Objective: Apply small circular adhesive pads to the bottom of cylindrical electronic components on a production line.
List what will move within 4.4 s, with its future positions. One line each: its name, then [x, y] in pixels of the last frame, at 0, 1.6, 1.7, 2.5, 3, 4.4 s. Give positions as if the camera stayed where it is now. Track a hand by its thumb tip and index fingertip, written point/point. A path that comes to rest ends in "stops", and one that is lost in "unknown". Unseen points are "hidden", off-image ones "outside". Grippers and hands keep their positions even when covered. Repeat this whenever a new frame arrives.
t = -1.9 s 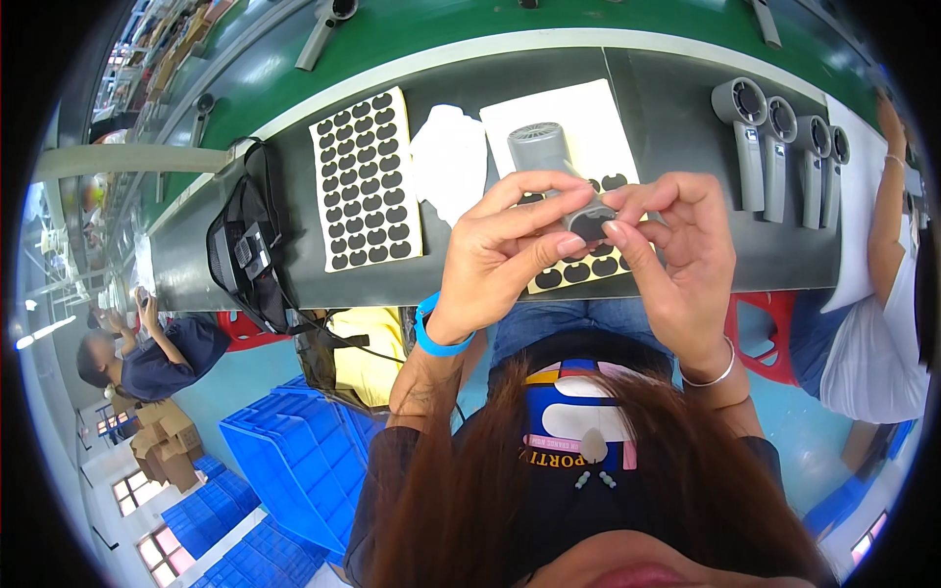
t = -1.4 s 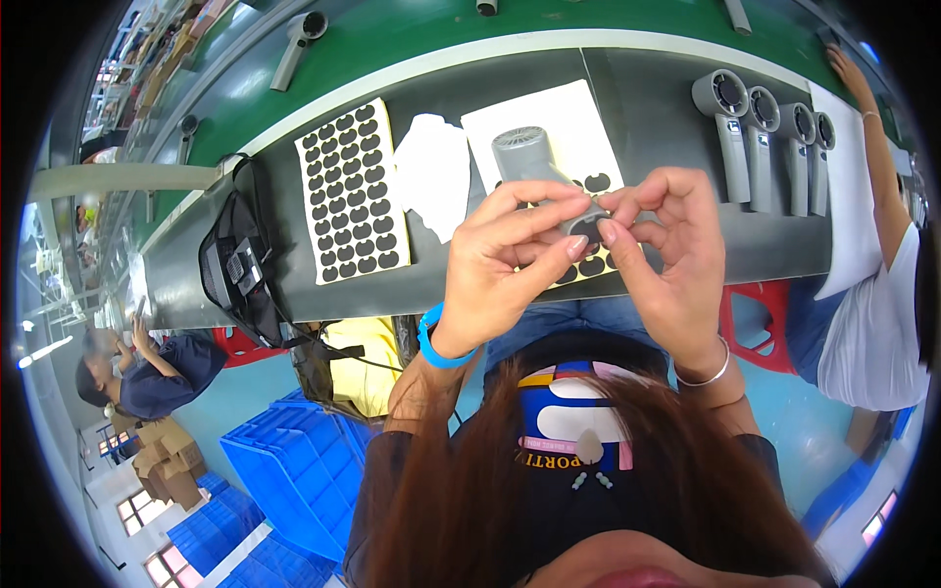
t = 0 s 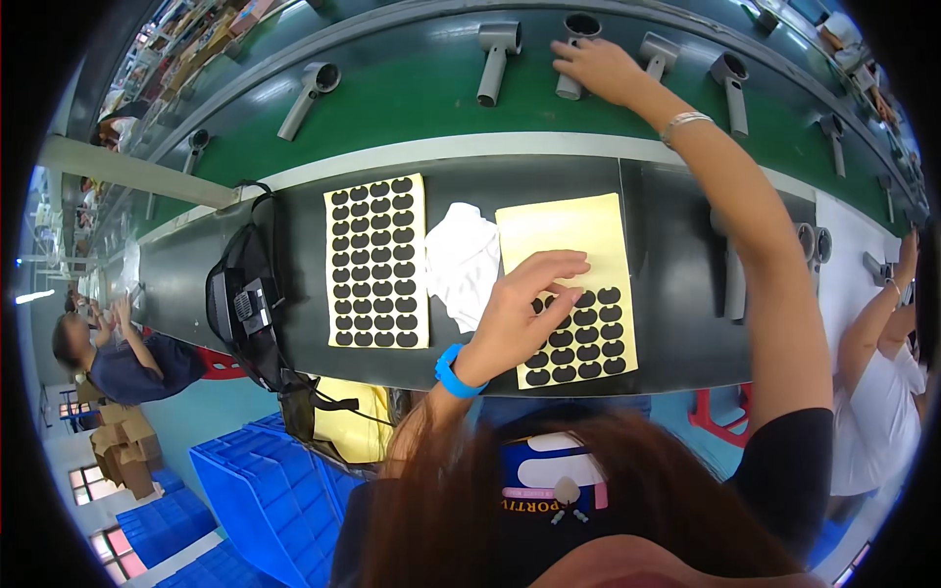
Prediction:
gray handheld fan: [576, 53] [640, 394] [651, 410] [634, 404] [635, 402] [645, 399]
black adhesive pad: hidden [698, 322] [694, 331] [633, 386] stops
left hand: [573, 294]/[584, 265] [607, 309]/[605, 258] [617, 331]/[612, 269] [602, 397]/[627, 351] [605, 410]/[629, 352] [607, 392]/[628, 356]
right hand: [580, 67]/[560, 56] [702, 326]/[722, 312] [708, 333]/[733, 318] [647, 392]/[686, 362] stops

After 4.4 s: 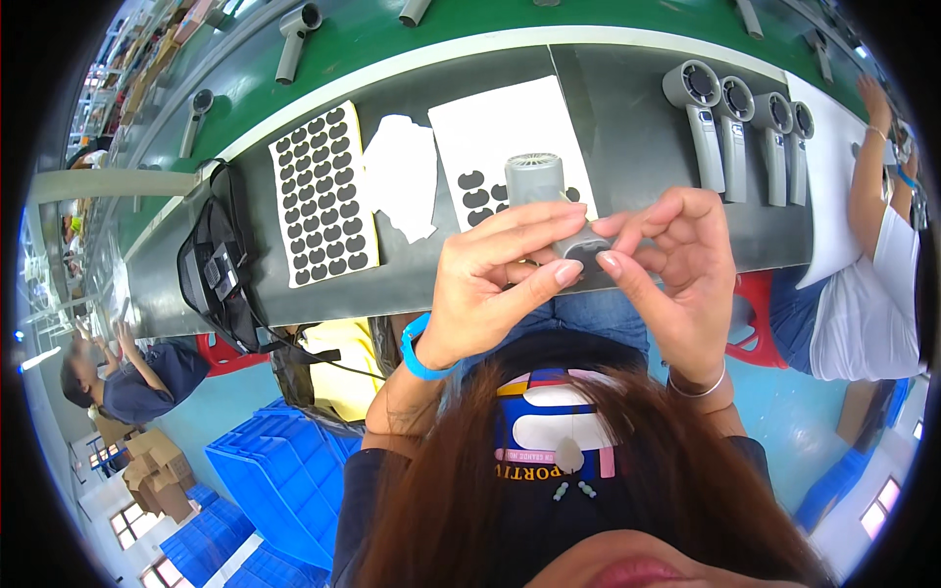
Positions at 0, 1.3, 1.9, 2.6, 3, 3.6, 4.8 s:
gray handheld fan: [550, 203] [497, 200] outside outside stops
gray handheld fan: outside outside outside outside [485, 113] [534, 109] [544, 165]
partly used yellow sheet of black pads: [509, 173] [509, 173] [509, 173] [509, 173] [554, 181] [555, 162] [555, 162]
black adhesive pad: hidden hidden hidden hidden hidden [594, 181] [620, 225]
left hand: [563, 269]/[579, 221] [507, 245]/[522, 219] [459, 19]/[432, 15] outside [474, 123]/[432, 73] [540, 118]/[514, 70] [554, 224]/[563, 180]
right hand: [607, 260]/[646, 214] [535, 235]/[505, 190] outside [536, 265]/[507, 195] [588, 225]/[573, 179] [584, 187]/[593, 173] [636, 229]/[648, 200]

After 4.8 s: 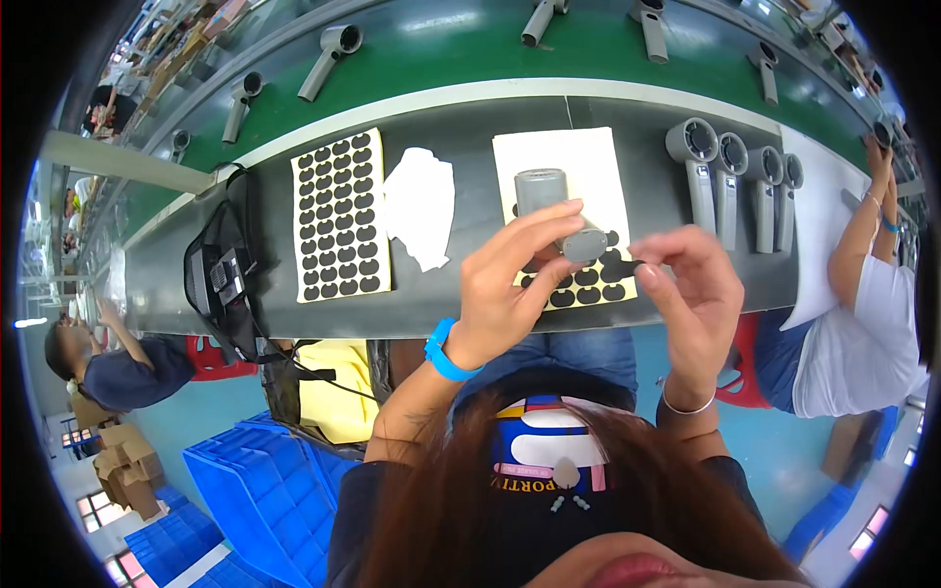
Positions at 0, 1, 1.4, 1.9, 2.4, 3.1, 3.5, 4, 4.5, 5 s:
gray handheld fan: [556, 210] [560, 206] [560, 206] [562, 207] [573, 206] [540, 195] [551, 172] [569, 120] [620, 19] [575, 10]
gray handheld fan: [650, 26] [650, 26] [650, 26] [650, 26] [650, 26] [650, 26] [650, 26] [650, 26] [650, 26] outside
black adhesive pad: [625, 268] [594, 252] [594, 254] [595, 255] [590, 253] [524, 228] hidden hidden hidden hidden
left hand: [564, 264]/[576, 225] [575, 270]/[585, 225] [575, 269]/[583, 227] [576, 271]/[584, 229] [577, 267]/[581, 231] [520, 236]/[537, 202] [523, 211]/[530, 203] [568, 301]/[581, 256] [521, 232]/[527, 197] [503, 224]/[500, 191]
right hand: [638, 271]/[650, 247] [616, 252]/[644, 223] [613, 258]/[642, 225] [610, 260]/[641, 226] [615, 254]/[637, 221] [547, 230]/[527, 189] [530, 225]/[529, 200] [555, 213]/[529, 192] [622, 51]/[600, 31] [497, 34]/[496, 18]

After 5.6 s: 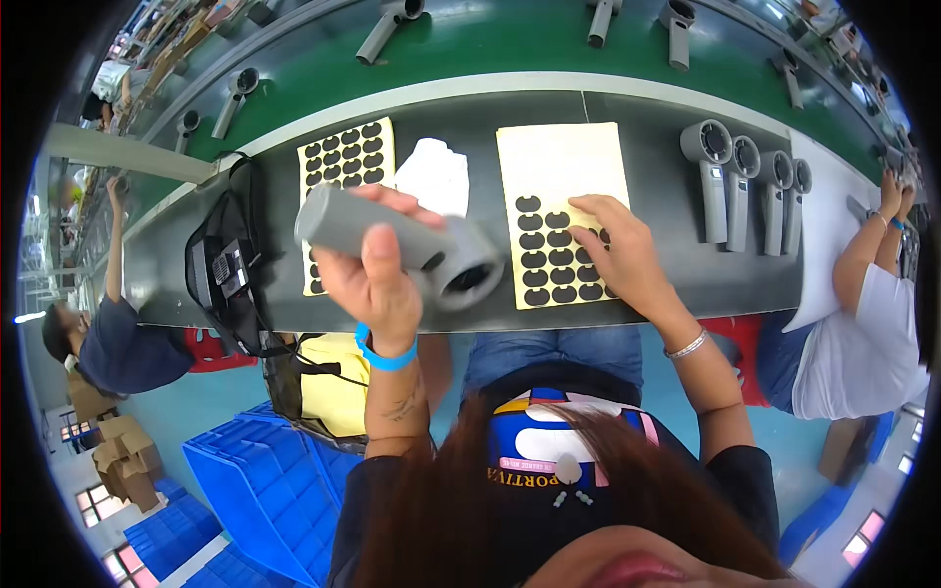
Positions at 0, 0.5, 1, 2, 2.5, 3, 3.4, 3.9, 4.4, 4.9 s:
gray handheld fan: [404, 243] [486, 227] [498, 214] [565, 224] [563, 220] [565, 218] [567, 218] [571, 219] [556, 214] [554, 192]
black adhesive pad: hidden hidden [590, 219] [594, 262] [591, 265] [592, 265] [594, 266] [601, 269] [577, 256] hidden
left hand: [384, 219]/[380, 185] [500, 168]/[506, 176] [491, 157]/[500, 141] [576, 293]/[592, 226] [574, 280]/[588, 229] [575, 273]/[591, 230] [578, 277]/[594, 239] [586, 278]/[601, 245] [559, 258]/[575, 225] [559, 243]/[551, 223]
right hand: [576, 231]/[575, 200] [546, 208]/[549, 202] [602, 218]/[609, 205] [619, 266]/[649, 225] [616, 269]/[649, 225] [616, 266]/[649, 222] [620, 265]/[650, 223] [622, 264]/[651, 226] [601, 249]/[594, 203] [563, 246]/[537, 209]

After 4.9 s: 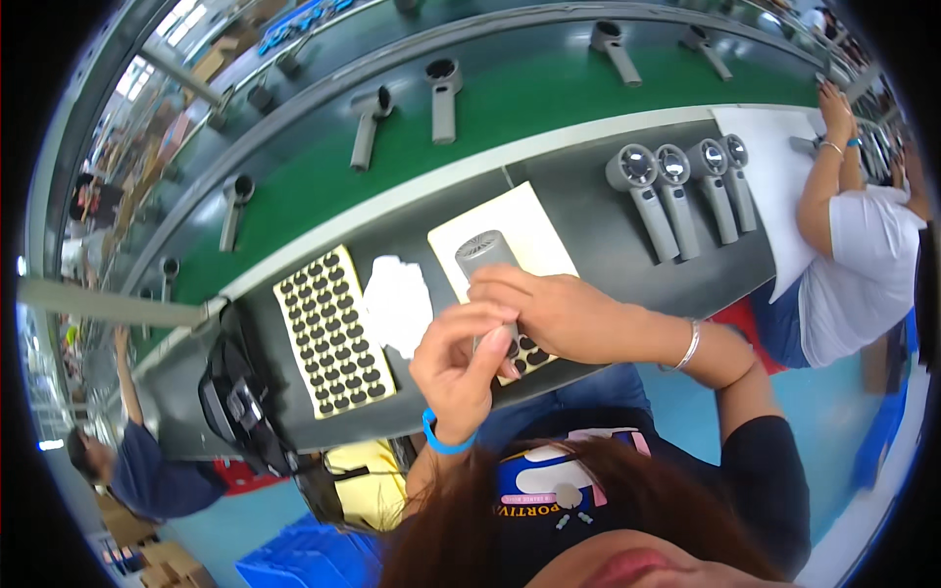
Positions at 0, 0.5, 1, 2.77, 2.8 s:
gray handheld fan: [490, 287] [521, 74] [471, 81] stops
gray handheld fan: [443, 97] [443, 97] [413, 110] [511, 267] [511, 265]
gray handheld fan: [615, 51] [615, 51] [591, 50] [642, 84] [642, 84]
left hand: [503, 334]/[490, 321] [476, 283]/[481, 268] [424, 147]/[395, 149] [517, 284]/[506, 253] [519, 283]/[506, 251]
right hand: [517, 326]/[482, 303] [535, 94]/[513, 83] [585, 76]/[609, 67] [579, 269]/[581, 265] [580, 267]/[582, 263]

